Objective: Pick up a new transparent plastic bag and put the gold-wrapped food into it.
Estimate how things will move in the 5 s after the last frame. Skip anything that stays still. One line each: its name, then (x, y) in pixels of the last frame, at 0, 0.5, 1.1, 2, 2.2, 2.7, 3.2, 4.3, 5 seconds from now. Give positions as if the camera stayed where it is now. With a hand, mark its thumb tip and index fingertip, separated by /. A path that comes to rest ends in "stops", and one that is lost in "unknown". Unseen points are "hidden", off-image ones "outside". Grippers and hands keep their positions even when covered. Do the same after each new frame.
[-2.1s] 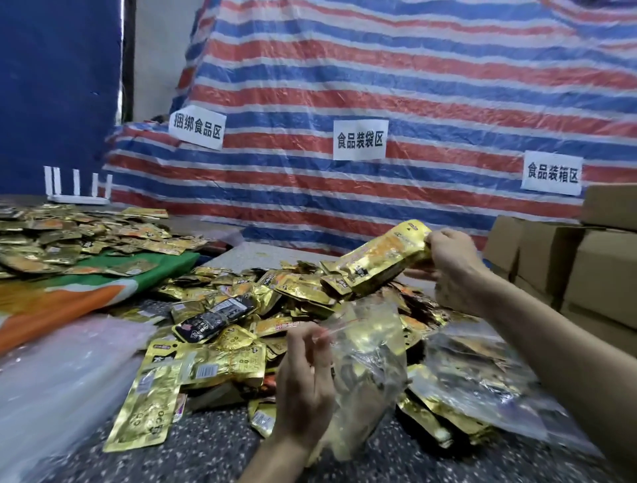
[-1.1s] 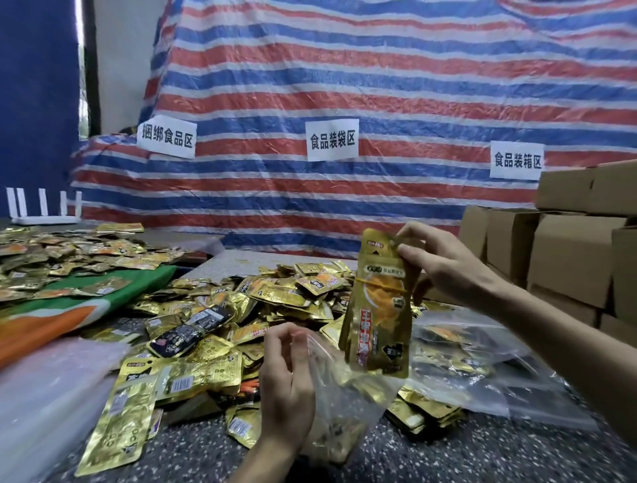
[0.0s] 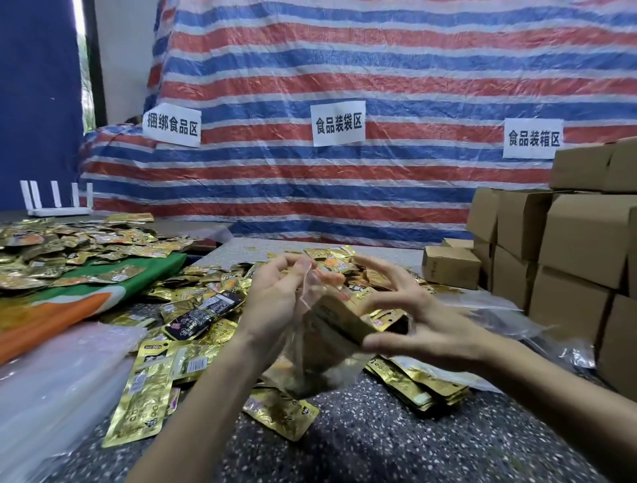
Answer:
transparent zip bag: (317, 339) (363, 343) (389, 353) (402, 360) (403, 358) (416, 385) (381, 380) (402, 374) (414, 361)
gold and orange food packet bundle: (328, 329) (356, 340) (355, 364) (354, 363) (354, 362) (365, 381) (327, 370) (326, 370) (324, 362)
gold food packet bundle: (311, 370) (356, 390) (373, 398) (390, 396) (392, 396) (393, 419) (358, 405) (351, 415) (350, 410)
left hand: (304, 256)/(315, 265) (330, 298)/(328, 291) (306, 274)/(308, 277) (311, 278)/(313, 286) (325, 274)/(328, 283) (336, 278)/(337, 283) (343, 260)/(345, 271) (312, 261)/(321, 271) (300, 261)/(307, 272)
right hand: (361, 350)/(346, 325) (369, 311)/(364, 317) (412, 315)/(410, 312) (431, 285)/(420, 271) (405, 289)/(387, 253) (336, 283)/(336, 284) (340, 263)/(343, 266) (391, 305)/(395, 311) (428, 313)/(427, 318)

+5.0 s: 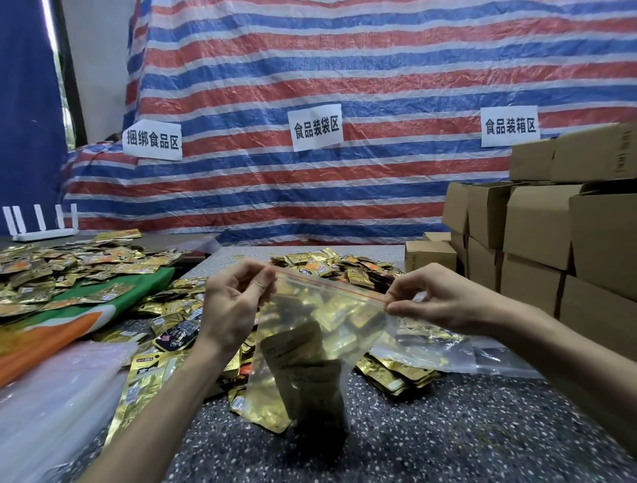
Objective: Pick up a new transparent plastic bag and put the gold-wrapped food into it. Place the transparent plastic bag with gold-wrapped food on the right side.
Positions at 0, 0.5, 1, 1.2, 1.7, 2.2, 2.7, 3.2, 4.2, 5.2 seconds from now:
transparent zip bag: (314, 347) (325, 346) (344, 342) (373, 274) (427, 256) (443, 288) stops
gold and orange food packet bundle: (295, 359) (308, 358) (338, 350) (363, 292) hidden hidden hidden hidden hidden hidden
gold food packet bundle: (318, 398) (333, 397) (368, 366) (385, 308) hidden hidden hidden hidden hidden hidden
transparent zip bag: hidden hidden hidden hidden hidden hidden hidden (59, 389) (275, 332) (324, 348)
left hand: (270, 270)/(276, 280) (280, 278)/(287, 287) (308, 276)/(307, 266) (342, 298)/(330, 275) (352, 333)/(356, 327) (346, 333)/(351, 332) (305, 325)/(318, 318) (118, 369)/(90, 367) (319, 321)/(324, 320) (306, 328)/(307, 344)
right hand: (384, 307)/(384, 312) (368, 314)/(375, 307) (368, 286)/(361, 296) (401, 252)/(390, 250) (447, 252)/(442, 254) (373, 277)/(371, 279) (338, 341)/(336, 337) (339, 344)/(336, 339) (351, 325)/(336, 331) (357, 336)/(364, 352)

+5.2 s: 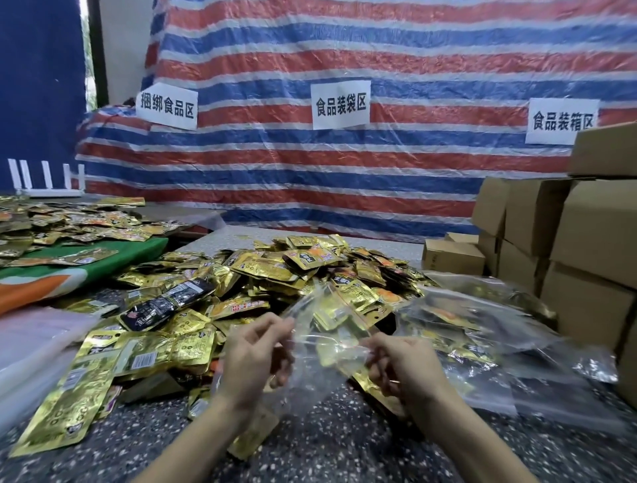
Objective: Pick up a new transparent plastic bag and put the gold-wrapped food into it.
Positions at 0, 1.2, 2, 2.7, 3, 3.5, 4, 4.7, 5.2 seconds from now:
transparent zip bag: (314, 354) (305, 363) (290, 382) (330, 357) (337, 368) (357, 372) (350, 387) (395, 386) (407, 380)
gold food packet bundle: hidden (363, 275) (306, 350) (317, 389) (318, 410) (346, 411) (337, 417) (379, 423) (417, 423)
gold food packet bundle: hidden hidden hidden hidden (305, 365) (274, 321) (355, 220) (393, 254) (401, 285)
left hand: (294, 326)/(292, 346) (291, 326)/(285, 356) (283, 315)/(285, 346) (316, 346)/(308, 339) (332, 376)/(313, 349) (263, 302)/(273, 318) (346, 229)/(350, 213) (381, 258)/(381, 231) (402, 280)/(401, 256)
right hand: (358, 344)/(366, 367) (373, 256)/(363, 254) (321, 338)/(317, 322) (383, 300)/(386, 299) (377, 304)/(376, 297) (383, 303)/(379, 295) (398, 312)/(384, 322) (434, 281)/(425, 284) (458, 283)/(454, 289)

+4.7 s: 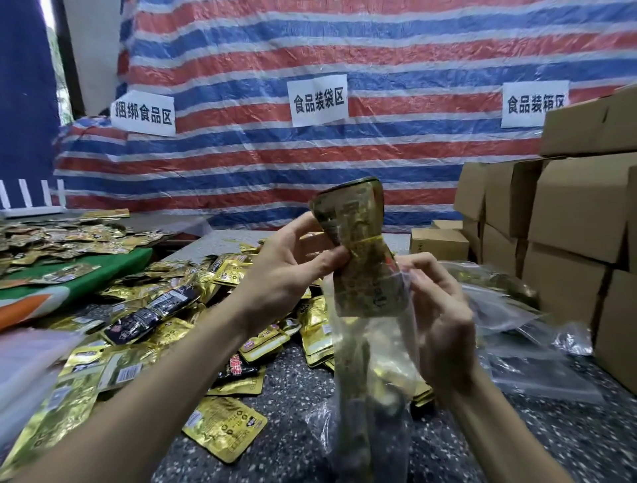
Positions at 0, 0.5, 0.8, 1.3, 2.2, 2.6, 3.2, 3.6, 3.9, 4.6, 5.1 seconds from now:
transparent zip bag: (370, 376) (382, 370) (368, 368) (353, 368) (350, 422) (335, 420) (322, 399) (334, 396) (325, 394) (333, 413) (325, 436)
gold food packet bundle: (356, 413) (392, 410) (380, 428) (347, 428) outside outside (372, 476) (376, 482) (368, 481) outside outside
gold food packet bundle: (360, 247) (370, 277) (363, 334) (362, 333) (337, 397) (321, 415) (342, 439) (344, 441) (337, 442) (337, 466) (339, 475)
left hand: (348, 253)/(349, 226) (370, 272)/(370, 249) (369, 307)/(320, 299) (306, 296)/(320, 296) (308, 298)/(293, 309) (311, 289)/(285, 312) (282, 305)/(275, 299) (261, 301)/(268, 297) (261, 293)/(265, 269) (269, 285)/(259, 294) (278, 291)/(278, 297)
right hand: (402, 271)/(395, 274) (427, 271)/(422, 277) (410, 285)/(418, 286) (400, 300)/(426, 301) (415, 279)/(410, 284) (387, 277)/(389, 291) (392, 287)/(391, 289) (431, 288)/(417, 286) (433, 304)/(431, 297) (428, 300)/(420, 279) (289, 292)/(286, 295)

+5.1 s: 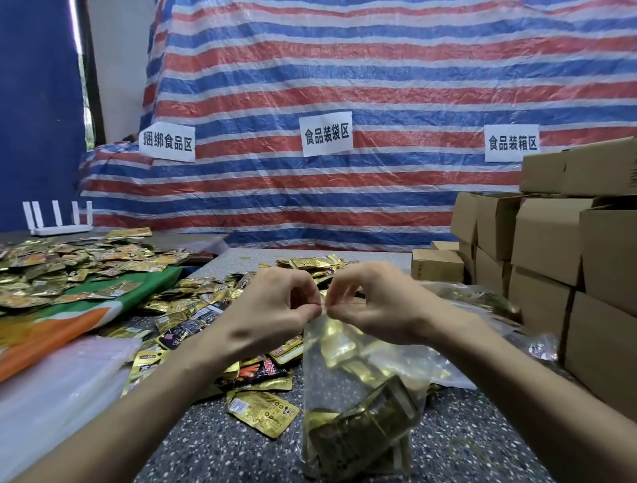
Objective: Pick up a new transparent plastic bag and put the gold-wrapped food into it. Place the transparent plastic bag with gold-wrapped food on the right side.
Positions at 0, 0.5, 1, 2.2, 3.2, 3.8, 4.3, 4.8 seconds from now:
transparent zip bag: (360, 390) (339, 406) (355, 399) (417, 392) (398, 255) (408, 315) stops
gold food packet bundle: (388, 458) (381, 457) (384, 457) (391, 458) (404, 287) hidden hidden hidden
gold food packet bundle: (364, 426) (357, 426) (360, 431) (363, 426) (398, 267) hidden hidden hidden
left hand: (318, 307)/(320, 311) (319, 316)/(315, 325) (316, 311)/(305, 320) (310, 302)/(303, 317) (361, 347)/(358, 342) (345, 343)/(342, 348) (324, 343)/(319, 339) (109, 370)/(84, 378)
right hand: (327, 308)/(324, 310) (320, 316)/(320, 320) (348, 316)/(354, 317) (429, 335)/(432, 343) (417, 247)/(413, 252) (388, 318)/(388, 298) (353, 379)/(356, 371) (352, 378)/(359, 374)

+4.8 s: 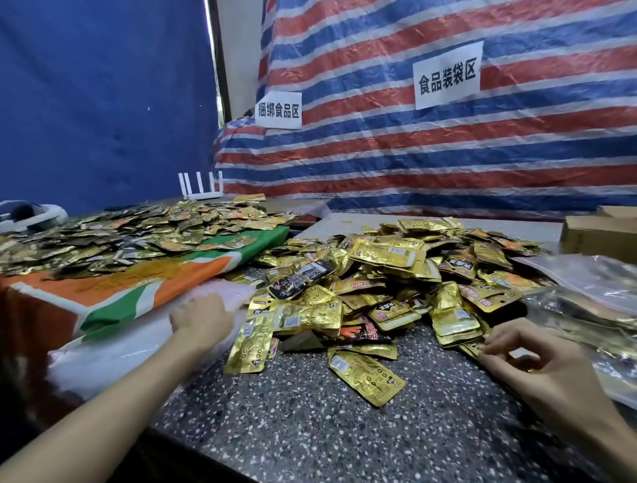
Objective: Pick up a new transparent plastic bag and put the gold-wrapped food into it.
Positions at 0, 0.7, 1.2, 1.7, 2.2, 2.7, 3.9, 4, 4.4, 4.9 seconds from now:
transparent zip bag: (189, 314) (322, 274) (433, 338) (451, 350) (431, 342) (446, 373) (461, 389) (473, 398) (499, 384) (465, 372)
gold food packet bundle with barcode: (386, 253) (386, 253) (386, 253) (386, 253) (386, 253) (391, 254) (466, 281) (476, 284) (475, 285) (467, 284)
left hand: (230, 308)/(213, 312) (362, 257)/(361, 265) (517, 377)/(477, 362) (444, 325)/(447, 351) (410, 295)/(417, 326) (397, 280)/(410, 243) (461, 239)/(466, 257) (471, 242)/(474, 261) (476, 279)/(472, 285) (478, 282)/(474, 274)
right hand: (479, 363)/(491, 361) (491, 342)/(486, 348) (485, 340)/(500, 368) (488, 349)/(510, 370) (512, 361)/(487, 351) (525, 344)/(507, 350) (486, 344)/(484, 335) (481, 349)/(480, 339) (510, 329)/(511, 322) (500, 339)/(502, 341)

